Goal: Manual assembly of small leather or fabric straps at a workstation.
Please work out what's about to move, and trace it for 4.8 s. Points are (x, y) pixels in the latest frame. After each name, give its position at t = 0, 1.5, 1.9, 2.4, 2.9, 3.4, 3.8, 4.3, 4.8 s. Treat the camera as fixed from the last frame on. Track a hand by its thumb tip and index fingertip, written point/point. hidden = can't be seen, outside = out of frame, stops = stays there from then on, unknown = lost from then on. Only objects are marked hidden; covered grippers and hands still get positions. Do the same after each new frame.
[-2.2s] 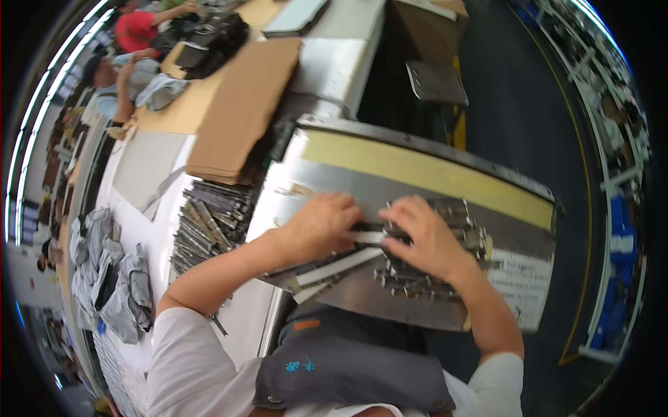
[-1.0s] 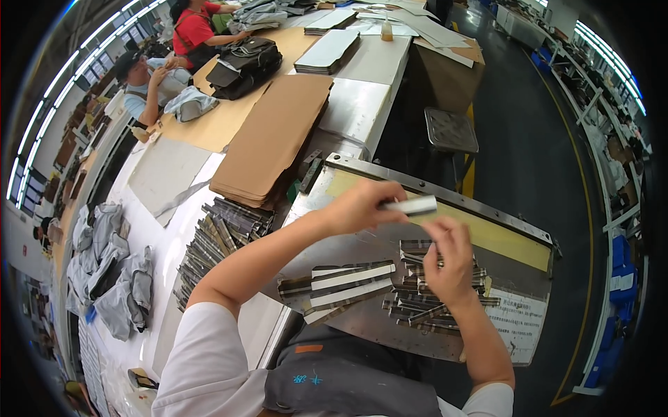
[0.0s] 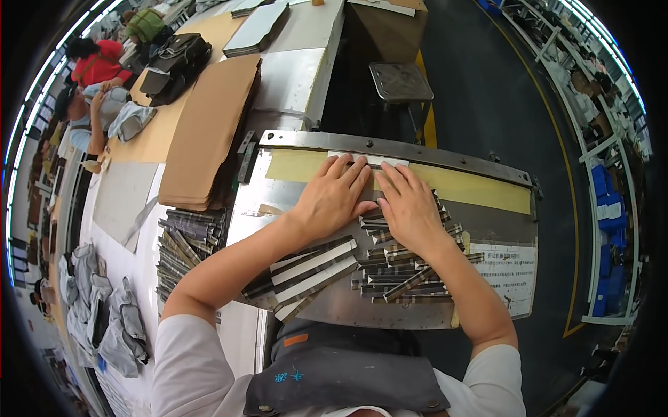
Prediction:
plaid strap with white backing: (368, 161) (373, 159) (370, 165) (371, 210) hidden hidden hidden hidden hidden
plaid strap with white backing: hidden hidden hidden hidden (310, 235) (320, 228) (324, 224) (347, 195) (369, 168)
plaid strap with white backing: hidden hidden hidden hidden (302, 231) (311, 225) (308, 224) (273, 193) hidden
left hand: (370, 204)/(365, 166) (371, 201)/(365, 169) (368, 206)/(364, 176) (349, 265)/(340, 245) (317, 207)/(329, 214) (319, 210)/(331, 206) (329, 216)/(333, 209) (285, 168)/(282, 168) (369, 216)/(365, 178)
right hand: (382, 202)/(381, 174) (384, 202)/(385, 173) (381, 203)/(382, 174) (379, 228)/(373, 209) (347, 218)/(349, 198) (351, 200)/(349, 183) (349, 215)/(333, 179) (391, 184)/(389, 177) (391, 195)/(388, 171)

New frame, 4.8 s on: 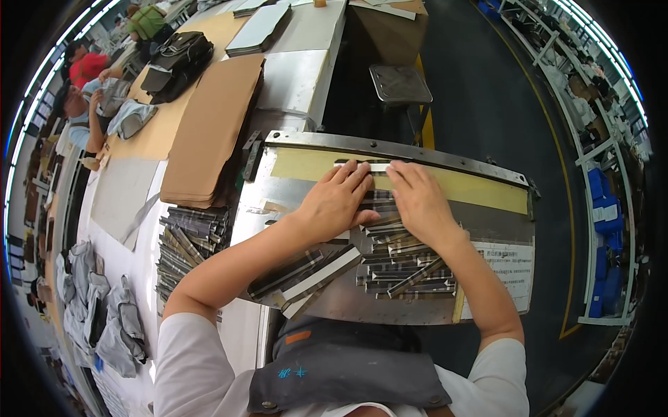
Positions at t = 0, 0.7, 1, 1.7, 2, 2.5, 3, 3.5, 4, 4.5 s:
plaid strap with white backing: (374, 167) (374, 161) (375, 163) (397, 167) (392, 163) (378, 160) (376, 166) (358, 208) hidden hidden
plaid strap with white backing: hidden hidden hidden hidden hidden hidden hidden (302, 221) (364, 167) (372, 160)
left hand: (374, 213)/(369, 176) (375, 208)/(367, 170) (376, 211)/(368, 174) (383, 196)/(382, 185) (397, 197)/(392, 174) (382, 205)/(378, 170) (377, 206)/(376, 177) (299, 233)/(308, 223) (369, 199)/(375, 174) (374, 195)/(373, 167)
right hand: (395, 193)/(392, 170) (387, 201)/(387, 176) (387, 200)/(389, 175) (405, 200)/(394, 178) (409, 199)/(405, 174) (390, 200)/(390, 174) (387, 202)/(386, 175) (386, 220)/(374, 206) (388, 205)/(385, 183) (392, 198)/(390, 172)

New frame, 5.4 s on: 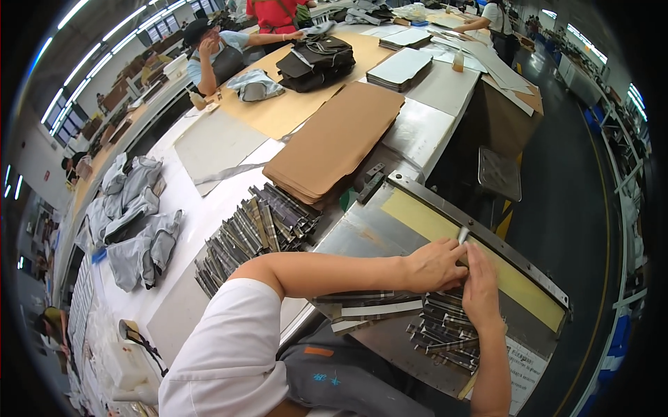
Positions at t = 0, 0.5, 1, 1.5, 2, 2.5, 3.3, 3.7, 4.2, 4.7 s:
plaid strap with white backing: (460, 255) (459, 235) (461, 234) (462, 235) hidden hidden hidden hidden hidden hidden
plaid strap with white backing: hidden hidden hidden hidden hidden hidden (426, 213) (459, 252) (462, 242) (466, 237)
pile of folded plaid straps: (448, 329) (448, 329) (448, 329) (448, 329) (458, 323) (486, 333) stops
left hand: (455, 282)/(460, 268) (443, 271)/(454, 247) (450, 273)/(459, 247) (434, 268)/(445, 249) (402, 295)/(418, 274) (379, 291)/(396, 264) (415, 206)/(413, 201) (432, 244)/(440, 239) (447, 277)/(457, 248) (451, 273)/(464, 243)
right hand: (469, 274)/(470, 249) (458, 276)/(465, 251) (459, 273)/(468, 250) (456, 271)/(463, 249) (416, 313)/(438, 269) (461, 336)/(475, 308) (424, 283)/(438, 253) (474, 262)/(474, 261) (484, 256)/(481, 252) (461, 275)/(471, 252)

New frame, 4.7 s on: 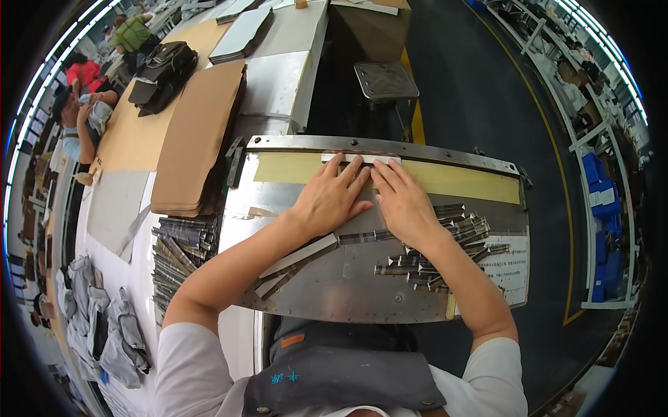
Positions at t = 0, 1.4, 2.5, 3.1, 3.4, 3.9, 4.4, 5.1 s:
plaid strap with white backing: (361, 160) (355, 168) (362, 161) (367, 166) (383, 201) (390, 204) hidden hidden
plaid strap with white backing: hidden hidden hidden hidden hidden (317, 227) (309, 206) (352, 169)
plaid strap with white backing: hidden hidden hidden hidden hidden (316, 235) (318, 213) (345, 185)
left hand: (366, 202)/(363, 166) (352, 201)/(356, 182) (364, 204)/(361, 173) (343, 204)/(343, 177) (301, 259)/(301, 232) (318, 227)/(314, 224) (294, 196)/(301, 200) (341, 210)/(324, 174)
right hand: (379, 198)/(376, 171) (379, 204)/(374, 179) (377, 201)/(372, 175) (372, 203)/(374, 177) (377, 214)/(375, 205) (322, 234)/(319, 188) (324, 208)/(323, 213) (368, 156)/(362, 158)

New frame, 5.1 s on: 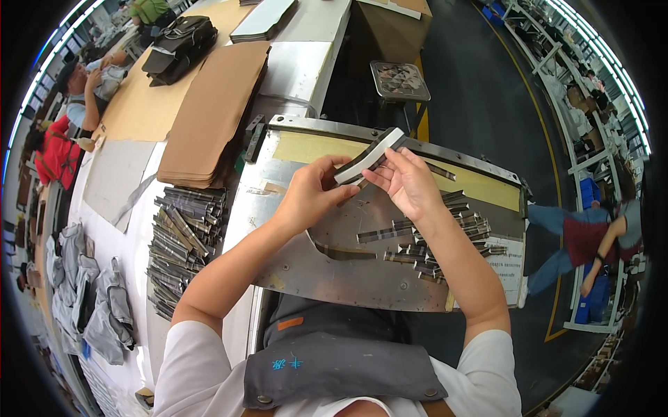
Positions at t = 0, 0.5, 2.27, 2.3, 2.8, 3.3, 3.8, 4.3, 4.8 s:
plaid strap with white backing: (371, 156) (420, 167) (394, 147) (394, 147) (388, 165) (387, 145) (387, 142) (387, 145) (373, 218)
plaid strap with white backing: (363, 170) (326, 214) hidden hidden hidden (304, 195) (304, 195) (288, 205) (370, 150)
left hand: (356, 194)/(342, 158) (337, 191)/(337, 170) (388, 195)/(383, 163) (388, 196)/(383, 164) (385, 197)/(381, 174) (379, 185)/(380, 160) (383, 192)/(381, 159) (338, 219)/(324, 200) (377, 190)/(381, 163)
right hand: (387, 146)/(381, 147) (421, 161)/(427, 164) (391, 194)/(392, 167) (391, 194)/(392, 167) (402, 187)/(396, 161) (395, 189)/(393, 162) (393, 191)/(390, 163) (395, 192)/(389, 165) (399, 188)/(395, 160)

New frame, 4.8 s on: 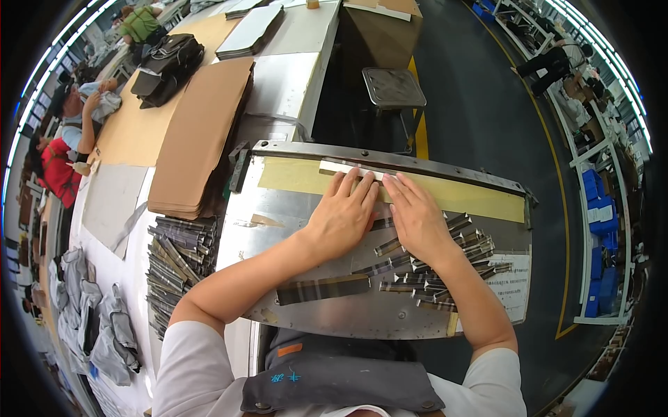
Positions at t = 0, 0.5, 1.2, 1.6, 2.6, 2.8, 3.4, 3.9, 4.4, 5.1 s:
plaid strap with white backing: (360, 172) (361, 168) (357, 193) (363, 176) (366, 172) (389, 222) (380, 241) stops
plaid strap with white backing: (324, 289) (324, 289) (324, 289) (324, 289) (322, 290) (321, 290) (339, 226) (362, 171) (364, 169) (357, 192)
left hand: (371, 212)/(374, 183) (375, 213)/(370, 180) (376, 224)/(369, 204) (359, 208)/(361, 187) (360, 291)/(352, 274) (297, 313)/(299, 289) (300, 233)/(307, 224) (372, 208)/(367, 176) (376, 213)/(370, 177) (375, 221)/(371, 195)
right hand: (394, 208)/(388, 179) (390, 209)/(384, 181) (393, 209)/(381, 182) (390, 214)/(383, 187) (381, 213)/(375, 187) (383, 220)/(380, 206) (385, 218)/(392, 218) (384, 212)/(383, 186) (384, 210)/(383, 182) (397, 206)/(390, 181)

